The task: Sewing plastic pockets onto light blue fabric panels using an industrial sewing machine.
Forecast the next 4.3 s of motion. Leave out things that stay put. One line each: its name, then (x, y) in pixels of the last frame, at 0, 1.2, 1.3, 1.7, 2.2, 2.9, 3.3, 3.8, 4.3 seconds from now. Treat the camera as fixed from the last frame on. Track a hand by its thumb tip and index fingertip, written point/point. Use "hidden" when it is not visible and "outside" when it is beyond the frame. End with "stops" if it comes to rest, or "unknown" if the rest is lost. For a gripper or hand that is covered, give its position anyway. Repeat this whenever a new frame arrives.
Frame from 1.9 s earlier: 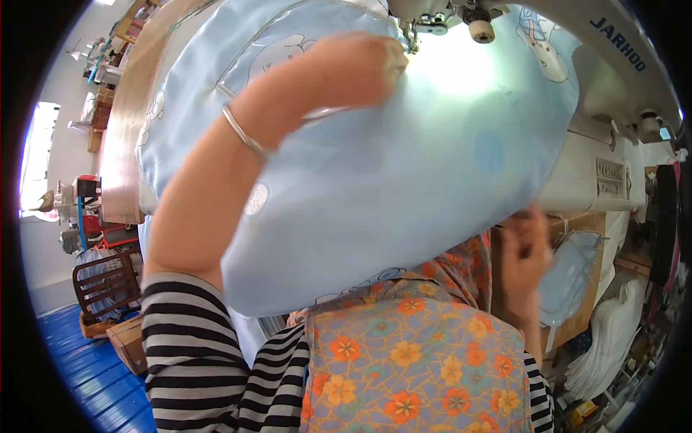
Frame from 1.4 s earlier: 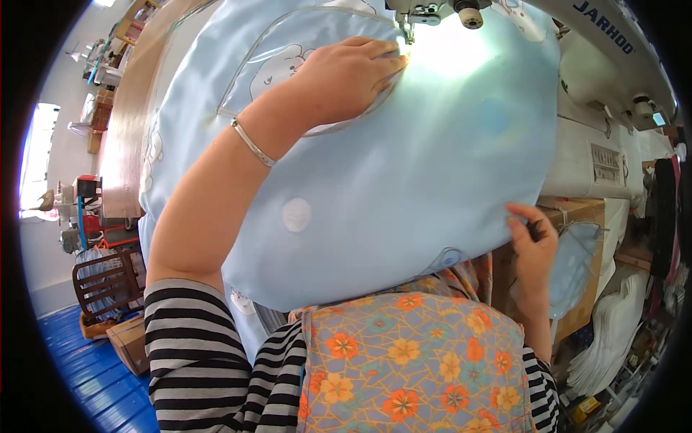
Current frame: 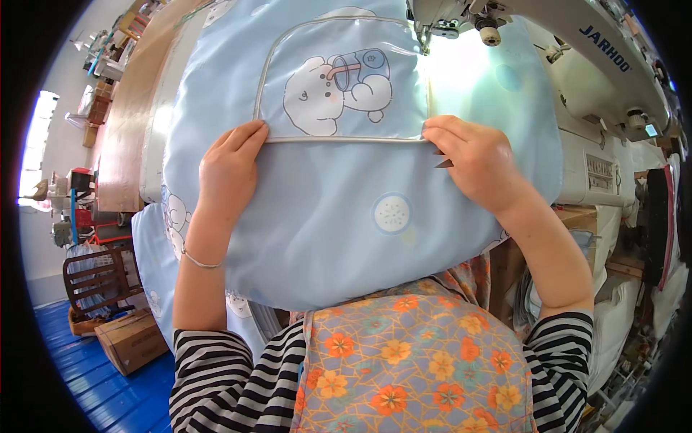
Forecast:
light blue fabric panel with clear pocket: (357, 146) (369, 86) (369, 82) (328, 93) (310, 90) outside outside hidden hidden
light blue printed fabric panel: (157, 260) (157, 260) (157, 260) (157, 260) (157, 260) (157, 260) (157, 260) (191, 280) (241, 228)
small dark thread snips: (444, 160) (448, 90) (452, 89) (469, 87) (490, 139) (466, 127) (479, 103) (486, 76) (465, 86)
left hand: (248, 148)/(265, 129) (260, 79)/(276, 67) (261, 74)/(277, 62) (246, 78)/(256, 61) (392, 233)/(415, 186) (342, 56)/(343, 54) (357, 90)/(355, 71) (238, 249)/(224, 243) (141, 141)/(140, 126)
right hand: (449, 148)/(432, 135) (456, 90)/(435, 71) (459, 89)/(439, 70) (474, 87)/(459, 71) (479, 134)/(467, 104) (446, 109)/(426, 97) (457, 91)/(445, 84) (467, 70)/(456, 62) (434, 80)/(422, 65)

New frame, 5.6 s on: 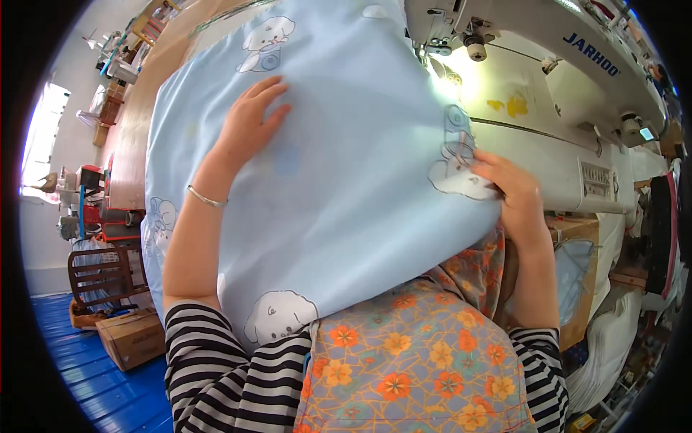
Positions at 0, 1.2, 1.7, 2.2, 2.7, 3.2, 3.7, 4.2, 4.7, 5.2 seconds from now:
light blue printed fabric panel: (324, 179) (340, 153) (371, 157) (372, 165) (416, 182) (433, 172) (380, 186) (361, 190) stops
gray-edged clear plastic pocket: (573, 276) (573, 276) (573, 276) (573, 276) (573, 276) (567, 292) (577, 254) (337, 223) (369, 225) (361, 232)
small dark thread snips: (498, 192) hidden hidden hidden hidden (530, 293) (499, 269) (417, 210) (463, 141) (467, 140)
left hand: (289, 106)/(291, 84) (187, 141)/(181, 136) (181, 138)/(177, 133) (229, 132)/(222, 109) (396, 211)/(415, 161) (398, 201)/(415, 160) (426, 218)/(433, 165) (329, 110)/(317, 73) (408, 116)/(408, 114) (407, 137)/(413, 133)
right hand: (488, 180)/(475, 165) (545, 226)/(544, 214) (541, 219)/(540, 207) (550, 238)/(552, 223) (506, 261)/(505, 262) (529, 291)/(532, 294) (540, 246)/(543, 251) (426, 208)/(416, 186) (438, 133)/(436, 115) (434, 142)/(432, 138)

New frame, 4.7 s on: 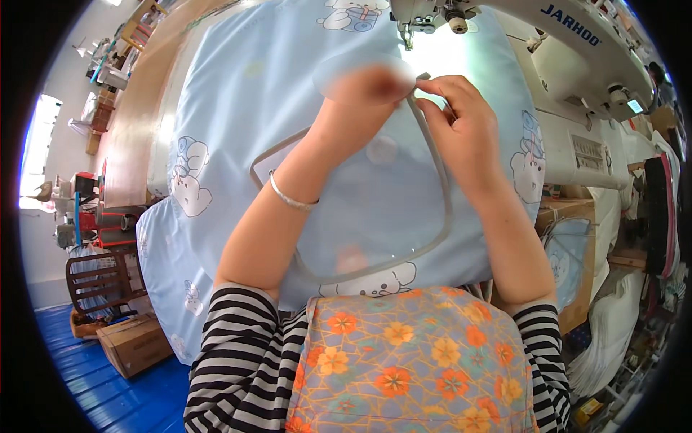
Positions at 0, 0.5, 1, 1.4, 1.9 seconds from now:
light blue printed fabric panel: (357, 162) (357, 162) (351, 156) (351, 147) (356, 147)
gray-edged clear plastic pocket: (362, 189) (355, 193) (326, 125) (327, 109) (330, 103)
small dark thread snips: (449, 113) (452, 112) (428, 46) (423, 72) (442, 91)
left hand: (394, 93)/(394, 92) (394, 112)/(400, 108) (366, 71)/(372, 60) (400, 87)/(404, 67) (407, 77)/(405, 65)
right hand: (424, 107)/(420, 89) (421, 115)/(419, 112) (410, 59)/(416, 63) (423, 69)/(417, 61) (444, 91)/(428, 75)

